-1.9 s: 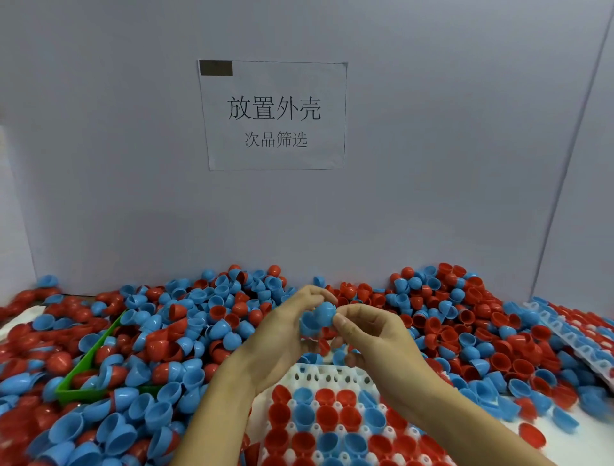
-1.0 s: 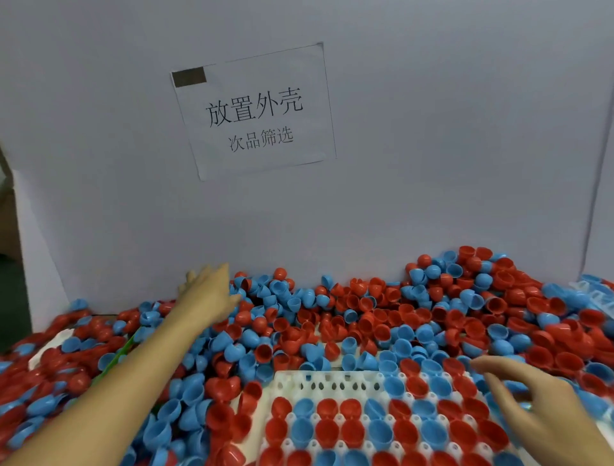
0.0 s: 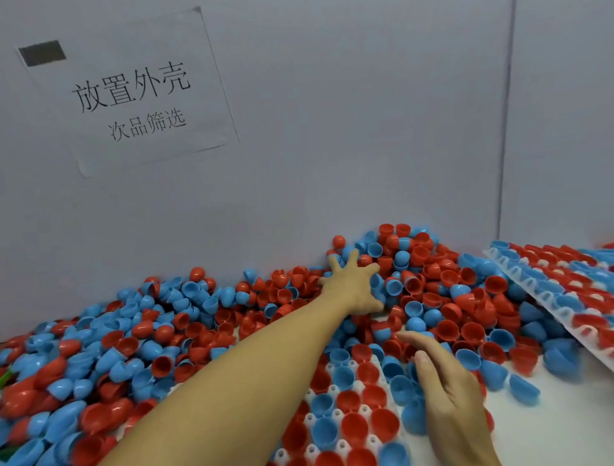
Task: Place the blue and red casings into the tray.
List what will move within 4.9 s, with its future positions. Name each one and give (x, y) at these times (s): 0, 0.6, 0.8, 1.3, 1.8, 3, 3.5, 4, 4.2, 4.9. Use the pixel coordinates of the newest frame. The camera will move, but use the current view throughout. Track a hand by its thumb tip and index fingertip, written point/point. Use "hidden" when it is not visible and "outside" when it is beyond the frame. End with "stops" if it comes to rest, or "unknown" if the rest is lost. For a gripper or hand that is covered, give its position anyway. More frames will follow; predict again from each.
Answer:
handful of red and blue casings: hidden (331, 276) (328, 275) (322, 276) (303, 269) hidden hidden (118, 344) (138, 327) (147, 336)
left hand: (380, 308)/(377, 270) (365, 308)/(341, 267) (363, 311)/(336, 265) (351, 309)/(331, 269) (314, 249)/(300, 236) unknown
right hand: (419, 355)/(393, 335) (411, 360)/(389, 341) (410, 357)/(388, 340) (405, 356)/(388, 345) (404, 359)/(387, 347) unknown

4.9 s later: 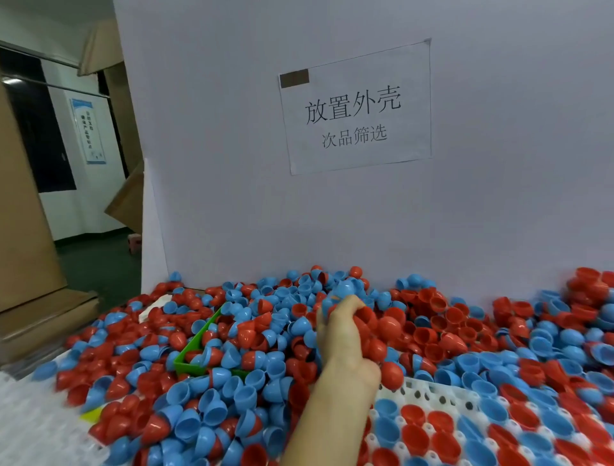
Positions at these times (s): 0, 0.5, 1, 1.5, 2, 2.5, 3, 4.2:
handful of red and blue casings: (378, 315) (390, 322) (385, 316) (361, 306) (353, 302) (347, 295) (340, 292) (340, 290)
joined pair of red casings: hidden hidden hidden (416, 331) (500, 287) (465, 343) (460, 391) (473, 414)

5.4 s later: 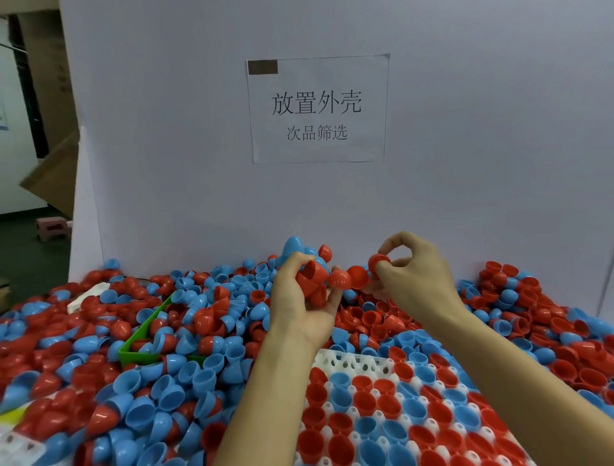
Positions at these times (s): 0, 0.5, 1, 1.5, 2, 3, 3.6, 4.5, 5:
handful of red and blue casings: (311, 274) (293, 271) (295, 272) (298, 279) (297, 283) (292, 278) (298, 280) (335, 276) (333, 283)
joined pair of red casings: (366, 272) (377, 304) (379, 338) (325, 305) (316, 314) (380, 354) (380, 365) (381, 359) (381, 359)
left hand: (322, 254)/(323, 253) (302, 251)/(303, 253) (302, 253)/(303, 254) (311, 264)/(307, 260) (304, 270)/(303, 269) (302, 264)/(295, 260) (306, 263)/(300, 259) (353, 261)/(360, 265) (349, 272)/(343, 269)
right hand: (375, 262)/(377, 251) (386, 285)/(387, 283) (379, 320)/(370, 316) (341, 287)/(328, 290) (323, 307)/(305, 314) (382, 346)/(379, 350) (380, 359)/(382, 358) (358, 298)/(356, 278) unknown

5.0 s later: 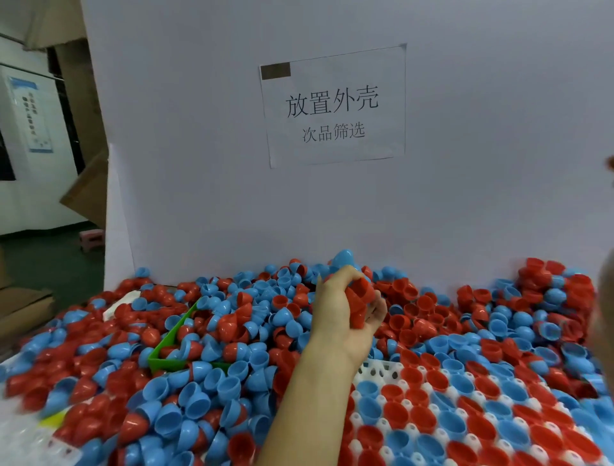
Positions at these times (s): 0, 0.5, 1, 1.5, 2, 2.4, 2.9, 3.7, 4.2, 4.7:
handful of red and blue casings: (355, 287) (364, 287) (384, 268) (393, 298) (377, 292) (356, 287) (358, 288) (320, 272) (310, 265) (316, 266)
joined pair of blue casings: hidden hidden hidden hidden (430, 279) (402, 308) (402, 317) (415, 310) (388, 366) (386, 367)
left hand: (372, 275)/(366, 271) (377, 277)/(377, 282) (404, 255)/(416, 253) (423, 300)/(419, 277) (405, 285)/(395, 258) (372, 279)/(366, 254) (376, 283)/(371, 259) (331, 258)/(330, 239) (319, 249)/(318, 231) (327, 248)/(324, 231)

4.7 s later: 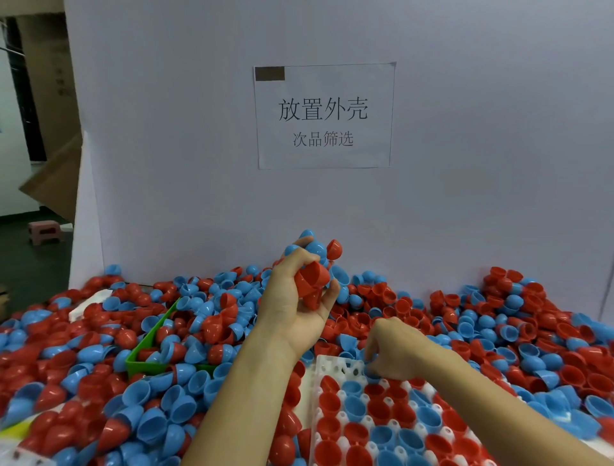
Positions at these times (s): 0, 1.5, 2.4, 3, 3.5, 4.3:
handful of red and blue casings: (313, 269) (366, 293) (376, 292) (372, 293) (374, 291) (341, 281)
left hand: (324, 253)/(322, 236) (385, 291)/(384, 267) (394, 292)/(395, 265) (391, 285)/(385, 271) (389, 287)/(385, 273) (351, 267)/(349, 262)
right hand: (372, 360)/(367, 359) (397, 264)/(377, 206) (395, 285)/(397, 292) (391, 293)/(392, 302) (390, 292)/(396, 308) (395, 294)/(394, 301)

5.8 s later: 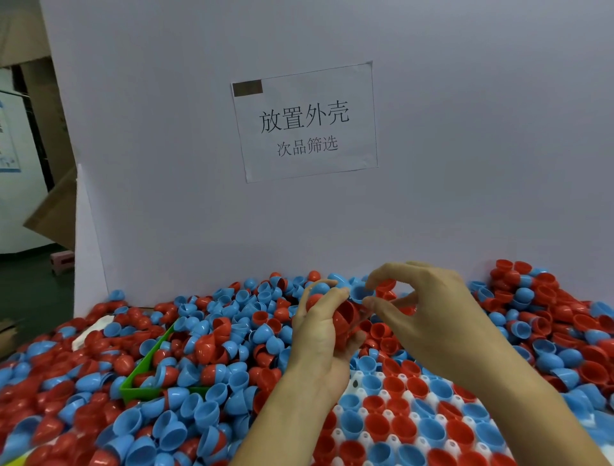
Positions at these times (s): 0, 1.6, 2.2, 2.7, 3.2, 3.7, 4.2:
handful of red and blue casings: (336, 306) (356, 311) (349, 298) (345, 289) (306, 273) (278, 268) (277, 269)
joined pair of red casings: hidden (385, 313) (385, 299) (382, 307) (409, 285) (351, 350) (345, 374)
left hand: (352, 288)/(344, 281) (381, 295)/(376, 289) (370, 286)/(361, 280) (367, 281)/(359, 274) (328, 263)/(316, 255) (297, 253)/(286, 249) (293, 254)/(283, 250)
right hand: (358, 299)/(358, 291) (389, 280)/(384, 282) (378, 298)/(379, 272) (377, 295)/(378, 286) (410, 287)/(403, 285) (350, 354)/(353, 357) (351, 372)/(351, 367)

